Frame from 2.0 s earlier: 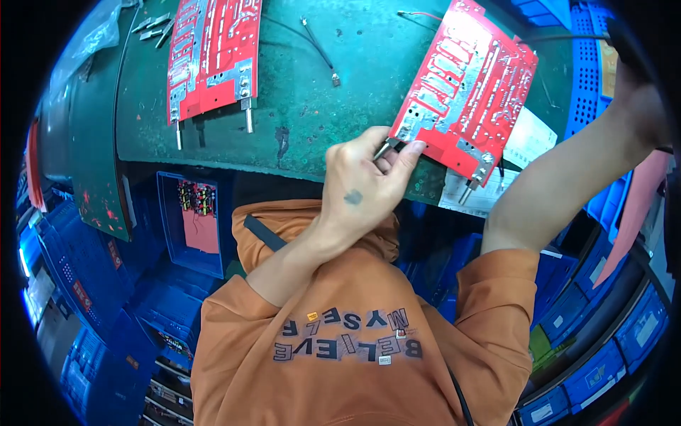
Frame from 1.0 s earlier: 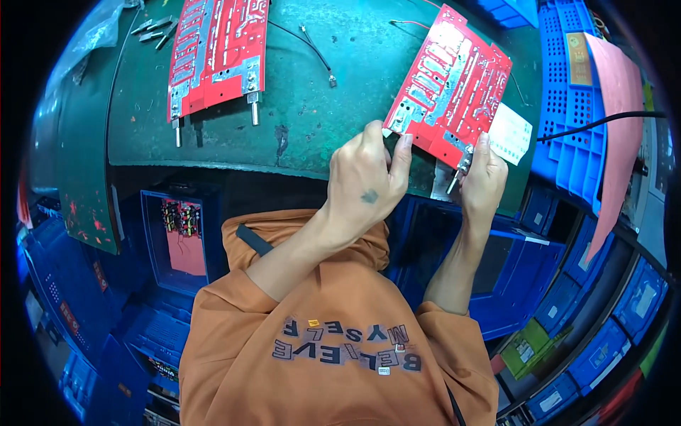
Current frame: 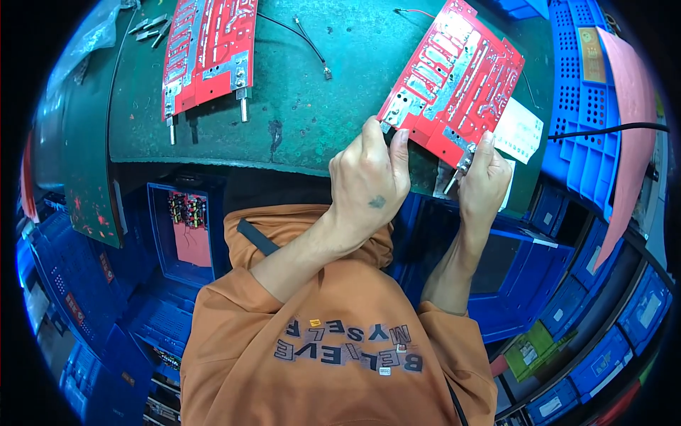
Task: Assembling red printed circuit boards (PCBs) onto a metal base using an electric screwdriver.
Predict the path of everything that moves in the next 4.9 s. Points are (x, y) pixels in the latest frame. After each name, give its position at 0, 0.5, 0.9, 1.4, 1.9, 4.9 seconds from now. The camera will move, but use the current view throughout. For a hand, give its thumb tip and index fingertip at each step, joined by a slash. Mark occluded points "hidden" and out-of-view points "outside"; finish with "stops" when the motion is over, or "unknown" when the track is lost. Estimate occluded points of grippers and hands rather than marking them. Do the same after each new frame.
left hand: (405, 134)/(384, 137) (381, 154)/(347, 127) (181, 75)/(184, 100) outside outside (384, 182)/(397, 182)
right hand: (489, 133)/(456, 148) (551, 149)/(525, 149) unknown

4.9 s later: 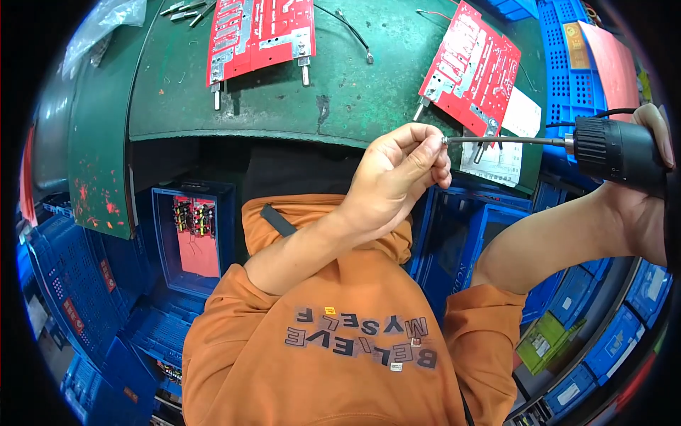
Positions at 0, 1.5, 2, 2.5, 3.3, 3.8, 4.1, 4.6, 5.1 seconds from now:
red circuit board with metal terminal posts: (472, 70) (472, 70) (473, 70) (471, 65) (467, 59) (464, 59) (464, 59) (467, 56) (471, 65)
black electric screwdriver: hidden hidden hidden (569, 109) (544, 89) (528, 81) (515, 72) (555, 55) (637, 144)
small metal screw: (445, 140) hidden hidden (434, 98) (418, 89) (409, 86) (405, 82) hidden hidden
left hand: (435, 138)/(442, 141) (433, 123)/(449, 106) (422, 100)/(425, 110) (432, 111)/(438, 135) (434, 109)/(439, 135) (435, 110)/(439, 135) (436, 111)/(440, 136) (431, 107)/(436, 133) (374, 154)/(382, 157)

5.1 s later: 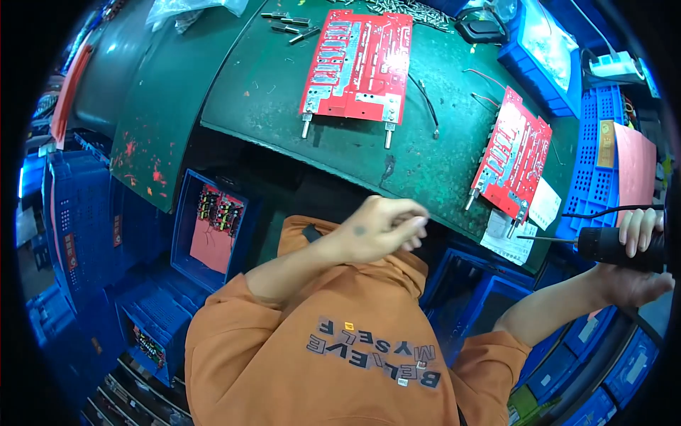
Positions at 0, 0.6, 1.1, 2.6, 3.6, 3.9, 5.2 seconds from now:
red circuit board with metal terminal posts: (514, 155) (514, 155) (514, 155) (488, 217) (201, 283) (191, 270) (199, 247)
black electric screwdriver: (625, 246) (650, 203) hidden hidden hidden hidden hidden
left hand: (420, 215)/(424, 218) (285, 159)/(295, 150) (337, 234)/(345, 229) (290, 248)/(311, 243) (205, 301)/(204, 290) (195, 283)/(195, 277) (216, 250)/(216, 246)

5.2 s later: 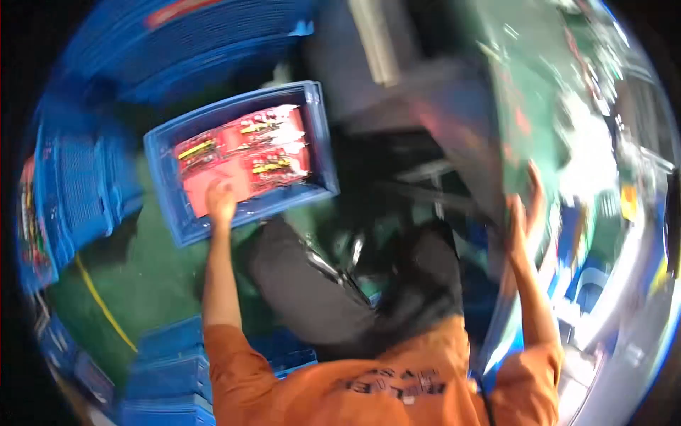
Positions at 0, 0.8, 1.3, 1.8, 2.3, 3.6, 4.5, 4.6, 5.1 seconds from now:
red circuit board with metal terminal posts: hidden (544, 269) (561, 280) (433, 344) (331, 283) (217, 183) (211, 189) stops
left hand: (231, 185)/(231, 179) (296, 241)/(293, 235) (467, 330)/(473, 316) (364, 342)/(371, 332) (284, 297)/(291, 273) (201, 193)/(204, 190) (236, 237)/(233, 230) (258, 240)/(255, 233) (432, 271)/(436, 262)
right hand: (516, 197)/(532, 168) (535, 272)/(532, 267) (537, 312)/(540, 310) (503, 317)/(506, 319) (417, 261)/(399, 256) (396, 254)/(381, 238) (408, 332)/(409, 317) (410, 344)/(412, 330) (438, 355)/(439, 347)

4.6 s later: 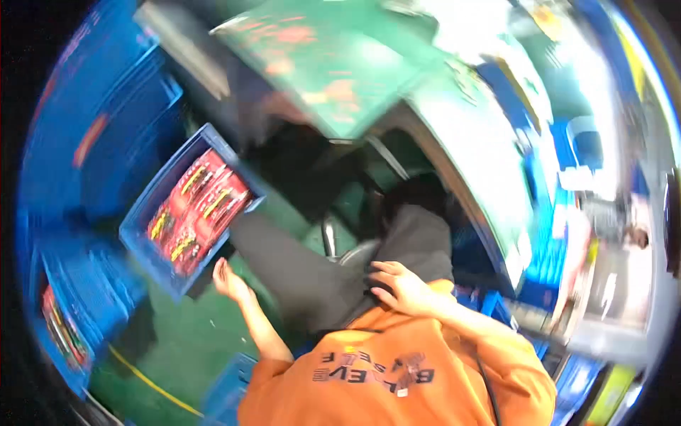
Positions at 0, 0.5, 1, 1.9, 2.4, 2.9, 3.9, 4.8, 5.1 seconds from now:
pink foam sheet: (575, 267) (575, 267) (568, 273) (417, 176) (185, 227) (195, 206) (214, 200) stops
left hand: (224, 263)/(220, 259) (359, 209)/(359, 199) (399, 203)/(400, 195) (365, 284)/(361, 270) (169, 291)/(156, 288) (172, 252)/(162, 244) (459, 210)/(473, 196) (468, 199)/(489, 187) (465, 183)/(488, 178)
right hand: (378, 291)/(374, 276) (431, 293)/(430, 283) (556, 322)/(549, 313) (445, 296)/(440, 276) (263, 190)/(263, 183) (309, 197)/(305, 189) (431, 349)/(433, 346) (353, 392)/(356, 386) (361, 389)/(363, 381)

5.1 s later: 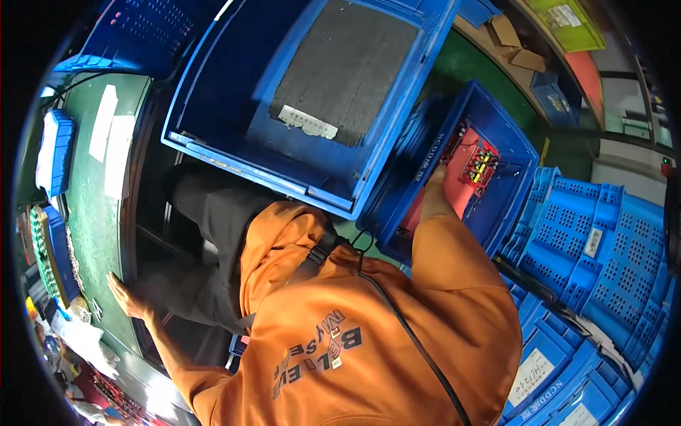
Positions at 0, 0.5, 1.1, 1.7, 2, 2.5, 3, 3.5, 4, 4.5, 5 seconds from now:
red circuit board without terminal posts: (455, 144) (455, 141) (460, 147) (530, 133) outside (115, 347) (84, 280) (74, 327) (50, 218) (69, 206) (75, 199)
left hand: (128, 278)/(109, 272) (127, 280)/(108, 272) (121, 283)/(107, 274) (126, 268)/(109, 259) (137, 292)/(121, 287) (136, 361)/(127, 358) (105, 351)/(99, 349) (90, 327)/(81, 324) (63, 230)/(56, 222) (102, 233)/(92, 221) (134, 219)/(116, 197)
right hand: (441, 158)/(430, 152) (431, 155)/(422, 150) (444, 148)/(438, 143) (532, 175)/(537, 173) (433, 38)/outside (87, 284)/(85, 282) (88, 223)/(89, 212) (159, 254)/(159, 253) (189, 226)/(188, 228) (208, 243)/(208, 246) (469, 180)/(466, 184)

